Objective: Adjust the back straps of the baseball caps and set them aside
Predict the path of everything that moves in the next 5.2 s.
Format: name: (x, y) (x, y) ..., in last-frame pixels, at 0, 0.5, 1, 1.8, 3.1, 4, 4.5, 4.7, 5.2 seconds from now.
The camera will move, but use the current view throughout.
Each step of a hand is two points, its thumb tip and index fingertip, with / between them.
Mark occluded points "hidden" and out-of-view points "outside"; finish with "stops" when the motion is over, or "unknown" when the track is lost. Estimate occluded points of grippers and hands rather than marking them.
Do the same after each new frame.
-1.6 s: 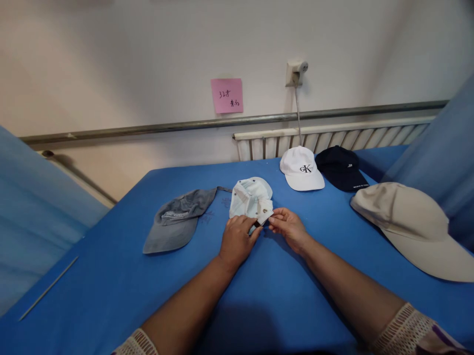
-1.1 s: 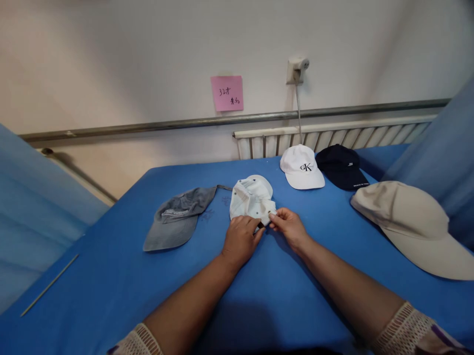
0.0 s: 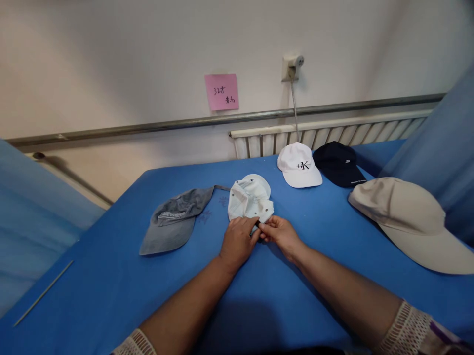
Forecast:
left hand: (259, 229)/(259, 221) (260, 229)/(260, 220) (262, 228)/(261, 220) (260, 229)/(260, 223) (261, 223)/(259, 214) (260, 226)/(261, 218) (258, 223)/(258, 214) (258, 225)/(259, 216) (257, 224)/(262, 212)
right hand: (258, 224)/(261, 226) (259, 223)/(262, 225) (263, 217)/(264, 224) (259, 221)/(266, 226) (262, 217)/(266, 220) (266, 213)/(263, 221) (267, 213)/(264, 215) (270, 213)/(269, 207) (268, 212)/(268, 213)

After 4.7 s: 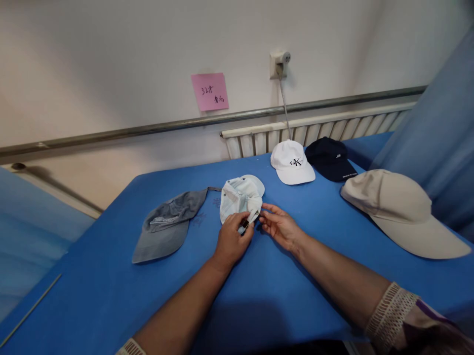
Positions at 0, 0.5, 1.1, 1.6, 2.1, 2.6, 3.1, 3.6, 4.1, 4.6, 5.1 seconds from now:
right hand: (263, 212)/(263, 206) (262, 212)/(262, 213) (261, 212)/(268, 217) (262, 214)/(270, 214) (262, 216)/(267, 215) (263, 217)/(266, 215) (263, 217)/(266, 215) (262, 219)/(263, 216) (261, 218)/(265, 217) (261, 214)/(267, 215) (259, 214)/(261, 226)

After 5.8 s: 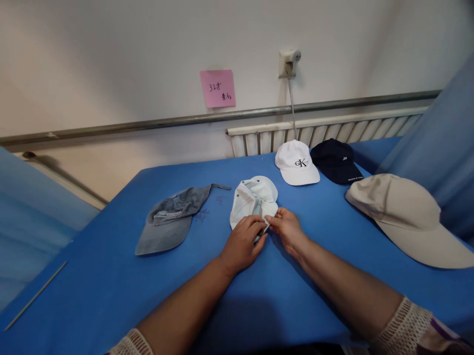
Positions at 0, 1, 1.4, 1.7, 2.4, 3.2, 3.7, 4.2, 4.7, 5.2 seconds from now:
pale blue polo baseball cap: (254, 200) (247, 205) (253, 208) (250, 212) (249, 215) (239, 233) (240, 234) (249, 242) (262, 240) (268, 238)
left hand: (264, 234)/(268, 227) (219, 205)/(218, 205) (245, 209)/(241, 193) (239, 207)/(237, 204) (236, 218)/(239, 214) (227, 210)/(222, 203) (226, 211)/(223, 204) (240, 222)/(237, 209) (253, 233)/(256, 227) (253, 238)/(256, 241)
right hand: (265, 215)/(269, 212) (276, 210)/(275, 206) (270, 217)/(270, 215) (268, 219)/(267, 218) (264, 214)/(266, 209) (254, 230)/(252, 211) (263, 222)/(262, 223) (270, 221)/(270, 224) (284, 207)/(282, 208) (280, 208)/(280, 209)

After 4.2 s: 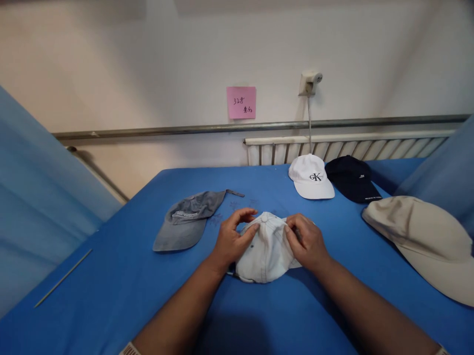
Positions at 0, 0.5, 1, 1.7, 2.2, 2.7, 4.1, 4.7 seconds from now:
pale blue polo baseball cap: (265, 248) (278, 248) (283, 247) (274, 239) (284, 230) (286, 234) (277, 239) (283, 239)
left hand: (258, 227)/(255, 214) (269, 239)/(272, 234) (267, 245)/(270, 248) (234, 210)/(233, 207) (243, 219)/(245, 212) (267, 231)/(267, 224) (248, 216)/(245, 217) (255, 222)/(255, 221)
right hand: (287, 229)/(287, 233) (301, 218)/(300, 218) (297, 218)/(297, 219) (306, 216)/(304, 218) (306, 217)/(304, 219) (293, 223)/(293, 225) (285, 216)/(287, 219) (295, 212)/(296, 217)

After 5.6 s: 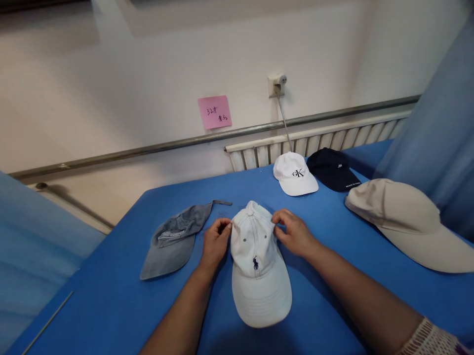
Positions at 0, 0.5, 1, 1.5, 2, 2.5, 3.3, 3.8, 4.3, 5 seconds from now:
pale blue polo baseball cap: (258, 261) (257, 258) (258, 257) (256, 256) (258, 257) (258, 254) (313, 242) (344, 228) (344, 225) (345, 230)
gray denim baseball cap: (175, 240) (175, 240) (175, 240) (175, 240) (175, 240) (175, 240) (175, 240) (175, 240) (175, 240) (169, 249)
left hand: (233, 225)/(232, 225) (230, 225)/(229, 225) (231, 225)/(230, 225) (224, 221)/(222, 217) (248, 219)/(249, 218) (250, 210)/(251, 208) (297, 196)/(297, 194) (335, 182)/(336, 181) (340, 181)/(338, 180) (214, 228)/(214, 221)
right hand: (280, 228)/(274, 225) (275, 230)/(274, 225) (275, 225)/(271, 223) (278, 222)/(276, 221) (279, 222)/(275, 222) (290, 260)/(291, 247) (354, 271)/(351, 258) (384, 262)/(383, 248) (380, 256)/(380, 246) (271, 251)/(266, 245)

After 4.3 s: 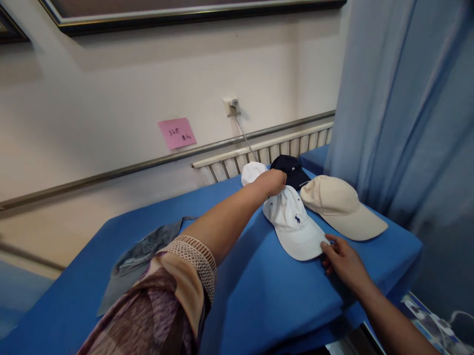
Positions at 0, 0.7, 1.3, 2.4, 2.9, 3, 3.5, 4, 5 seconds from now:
gray denim baseball cap: (138, 260) (115, 280) (138, 257) (182, 245) (178, 271) (183, 267) (179, 268) (179, 266) (172, 274)
left hand: (284, 186)/(283, 185) (179, 249)/(181, 241) (177, 255)/(182, 247) (210, 259)/(214, 248) (195, 248)/(197, 251) (198, 246)/(199, 250) (195, 246)/(197, 248) (206, 273)/(215, 259) (182, 249)/(187, 240)
right hand: (319, 244)/(323, 235) (228, 259)/(225, 254) (223, 242)/(223, 238) (224, 244)/(223, 236) (218, 237)/(221, 240) (221, 236)/(224, 236) (214, 261)/(206, 261) (220, 238)/(225, 239) (221, 237)/(224, 236)

